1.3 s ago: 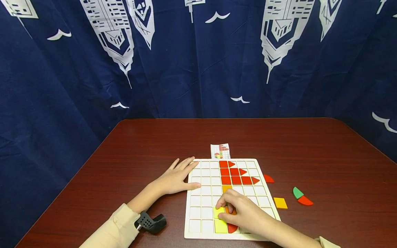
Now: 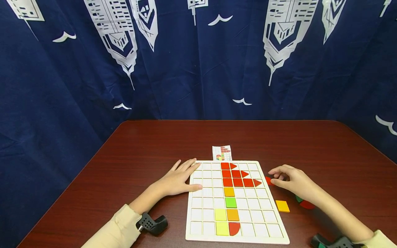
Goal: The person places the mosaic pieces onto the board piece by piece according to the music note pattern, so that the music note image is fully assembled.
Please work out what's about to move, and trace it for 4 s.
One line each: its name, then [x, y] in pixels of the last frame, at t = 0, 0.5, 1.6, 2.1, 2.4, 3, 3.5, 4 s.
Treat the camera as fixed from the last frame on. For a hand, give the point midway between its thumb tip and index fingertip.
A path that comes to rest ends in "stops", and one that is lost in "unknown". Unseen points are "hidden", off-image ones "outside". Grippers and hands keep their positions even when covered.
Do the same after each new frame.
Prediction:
red quarter-circle tile: [269, 181] [270, 181] [255, 187] [224, 201] [220, 202] stops
right hand: [273, 177] [272, 181] [261, 185] [232, 199] [226, 199] [224, 202] [222, 204] [228, 197]

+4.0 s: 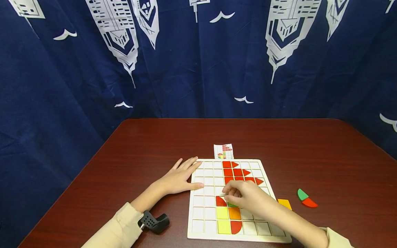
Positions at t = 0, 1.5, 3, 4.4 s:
red quarter-circle tile: [309, 203] [309, 201] [305, 194] [220, 195]
right hand: [230, 196] [312, 200] [304, 196] [224, 194]

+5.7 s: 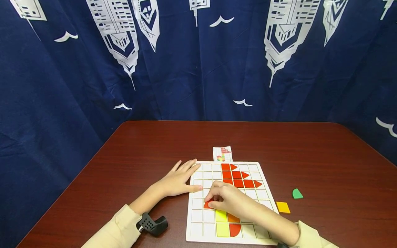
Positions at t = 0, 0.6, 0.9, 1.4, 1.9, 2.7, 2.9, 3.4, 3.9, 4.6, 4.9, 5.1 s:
orange square tile: [283, 207] [283, 207] [283, 207] [283, 207] [282, 206] [280, 193] [275, 191] [231, 205] [211, 208] [209, 214] stops
right hand: [210, 204] [238, 188] [266, 186] [285, 202] [284, 208] [281, 194] [275, 191] [233, 204] [213, 207] [212, 211] stops

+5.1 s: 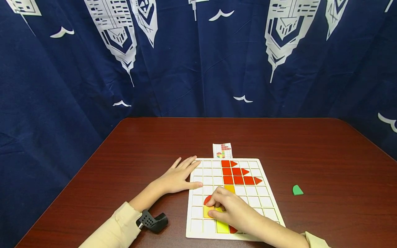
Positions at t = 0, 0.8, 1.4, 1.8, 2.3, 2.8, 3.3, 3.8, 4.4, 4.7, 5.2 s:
green quarter-circle tile: [297, 190] [297, 190] [297, 191] [297, 191] [300, 191] [302, 190] [296, 189] [232, 203] [208, 222] [208, 223] hidden
right hand: [212, 212] [237, 200] [286, 184] [298, 191] [301, 193] [303, 192] [295, 190] [236, 205] [215, 224] [213, 227] unknown

